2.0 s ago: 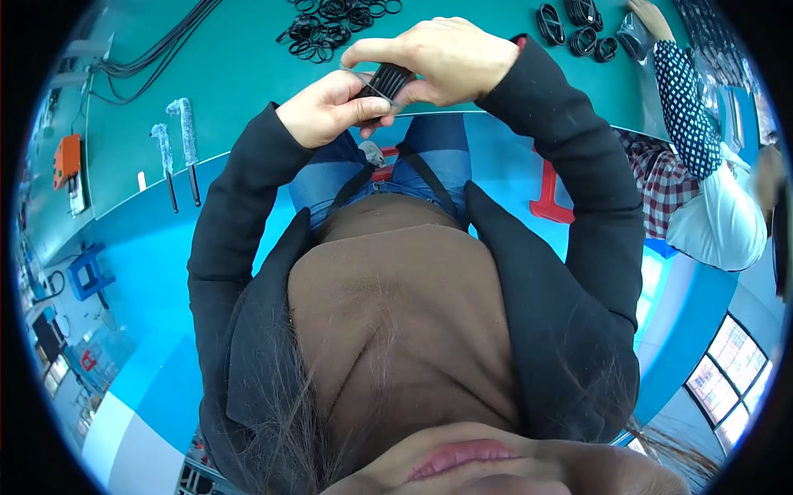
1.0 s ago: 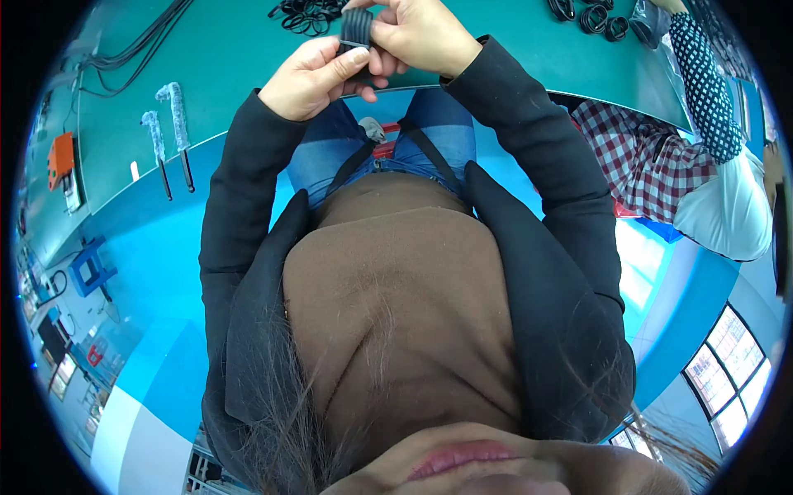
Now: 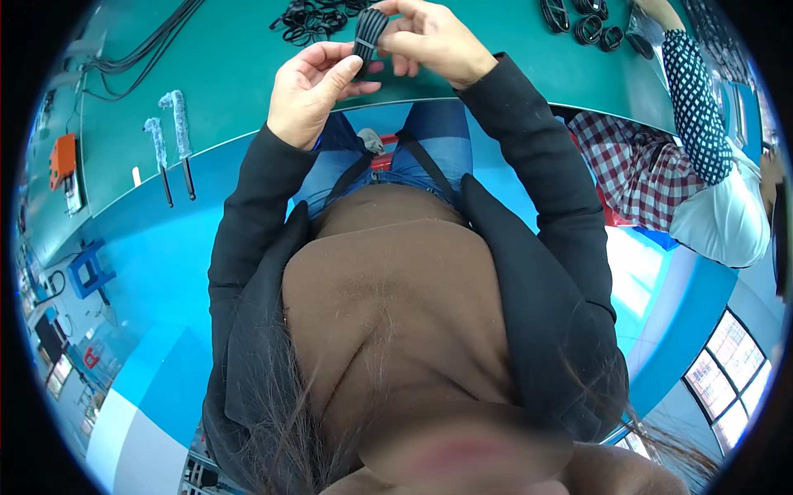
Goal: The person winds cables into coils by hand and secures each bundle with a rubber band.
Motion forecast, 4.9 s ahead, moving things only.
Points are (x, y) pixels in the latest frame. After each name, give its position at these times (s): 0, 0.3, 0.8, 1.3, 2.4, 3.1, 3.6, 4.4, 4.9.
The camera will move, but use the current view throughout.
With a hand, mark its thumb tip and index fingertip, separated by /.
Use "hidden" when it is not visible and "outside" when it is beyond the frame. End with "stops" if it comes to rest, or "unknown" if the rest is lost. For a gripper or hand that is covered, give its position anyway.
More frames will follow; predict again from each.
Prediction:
black cable: (368, 36) (379, 40) hidden hidden hidden hidden outside stops
black cable: hidden hidden hidden hidden outside outside (276, 86) (305, 98) (292, 76)
left hand: (358, 64)/(364, 52) (359, 65)/(369, 57) (332, 44)/(343, 34) (189, 21)/(185, 21) (166, 19)/(161, 23) (136, 1)/outside (298, 132)/(323, 183) (296, 50)/(330, 29) (277, 44)/(341, 19)
right hand: (382, 31)/(377, 30) (370, 52)/(371, 40) outside outside unknown

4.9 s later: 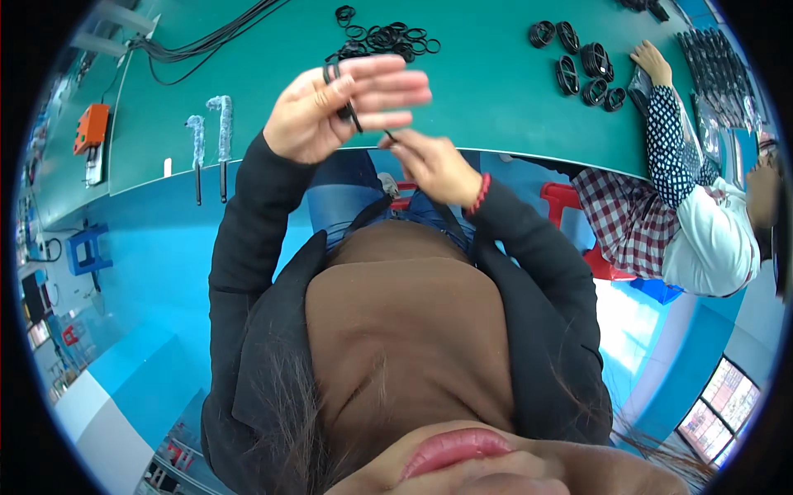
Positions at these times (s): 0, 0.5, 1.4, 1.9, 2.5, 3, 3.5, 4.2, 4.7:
black cable: (348, 109) (374, 151) (375, 157) (382, 134) (348, 95) (382, 114) (401, 115) (405, 97) (400, 102)
left hand: (352, 78)/(401, 68) (381, 135)/(431, 143) (378, 142)/(425, 143) (386, 126)/(416, 111) (353, 82)/(374, 54) (388, 111)/(421, 111) (402, 108)/(419, 108) (409, 117)/(420, 119) (408, 133)/(416, 139)
right hand: (397, 153)/(394, 153) (409, 117)/(405, 120) (417, 136)/(415, 140) (421, 112)/(421, 108) (439, 175)/(432, 164) (423, 70)/(372, 97) (377, 92)/(373, 99) (389, 92)/(385, 90) (381, 106)/(375, 103)

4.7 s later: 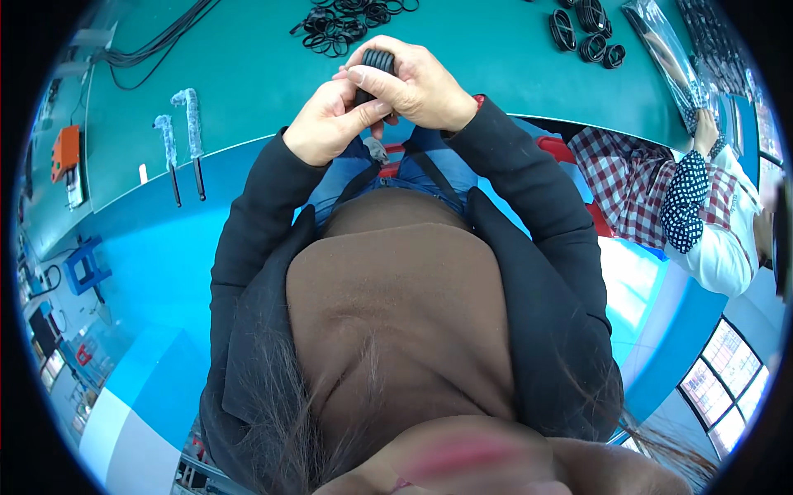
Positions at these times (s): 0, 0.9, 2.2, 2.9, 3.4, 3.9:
black cable: (375, 69) (360, 23) (386, 66) (387, 44) (395, 62) (396, 54)
left hand: (388, 103)/(397, 107) (364, 45)/(384, 49) (392, 85)/(397, 94) (386, 78)/(396, 84) (370, 58)/(392, 55) (399, 85)/(391, 62)
right hand: (354, 76)/(348, 72) (407, 47)/(402, 49) (424, 65)/(368, 18) (393, 44)/(382, 45) (385, 30)/(376, 45) (388, 29)/(378, 49)

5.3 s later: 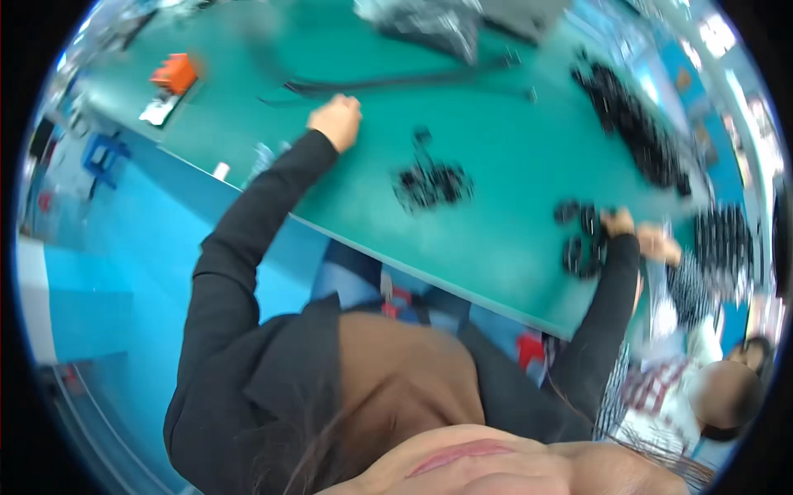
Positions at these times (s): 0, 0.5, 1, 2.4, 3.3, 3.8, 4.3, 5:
black cable: hidden hidden (347, 40) (401, 244) (382, 224) (380, 232) (399, 257) (406, 255)
left hand: (357, 115)/(353, 110) (355, 100)/(350, 99) (309, 62)/(312, 55) (388, 275)/(387, 314) (388, 188)/(427, 186) (381, 179)/(405, 166) (409, 248)/(437, 231) (413, 250)/(439, 236)
right hand: (599, 212)/(613, 209) (425, 99)/(425, 85) (425, 10)/(420, 6) (447, 219)/(443, 216) (402, 292)/(399, 284) (403, 307)/(408, 303) (439, 253)/(442, 247) (443, 260)/(443, 255)

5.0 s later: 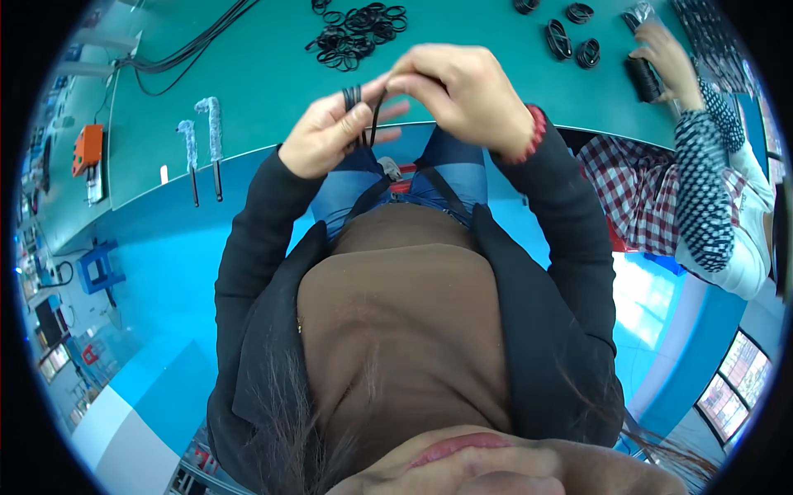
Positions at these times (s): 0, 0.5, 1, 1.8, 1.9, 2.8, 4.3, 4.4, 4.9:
black cable: (361, 111) (316, 87) (358, 128) (358, 107) (359, 110) (374, 106) (381, 96) (383, 100) (381, 108)
left hand: (363, 101)/(391, 75) (299, 58)/(341, 30) (363, 116)/(395, 100) (363, 102)/(385, 86) (357, 101)/(389, 94) (386, 116)/(397, 111) (391, 124)/(404, 125) (390, 127)/(400, 132) (390, 129)/(399, 138)
right hand: (405, 91)/(403, 87) (402, 158)/(393, 148) (381, 76)/(382, 77) (391, 90)/(376, 79) (381, 86)/(361, 78) (351, 114)/(350, 105) (370, 103)/(350, 71) (387, 104)/(356, 54) (377, 96)/(352, 71)

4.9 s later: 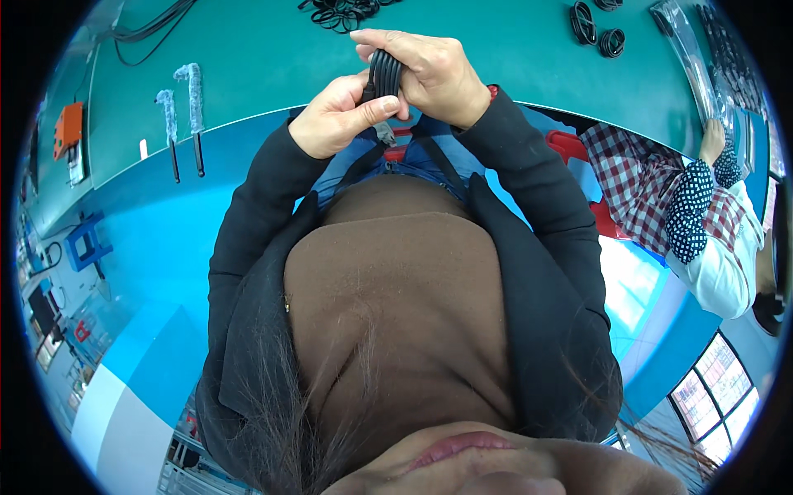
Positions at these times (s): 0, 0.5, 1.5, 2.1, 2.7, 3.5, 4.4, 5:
black cable: (384, 77) (383, 72) (264, 38) outside outside (379, 12) (374, 7) (404, 11)
black rubber band: hidden hidden outside outside outside (374, 18) (370, 15) (403, 8)
left hand: (394, 102)/(402, 112) (394, 100)/(402, 112) (280, 43)/(295, 49) outside outside (380, 31)/(382, 47) (384, 26)/(401, 39) (377, 19)/(393, 22)
right hand: (380, 62)/(354, 34) (395, 86)/(362, 31) outside outside outside (394, 35)/outside outside outside

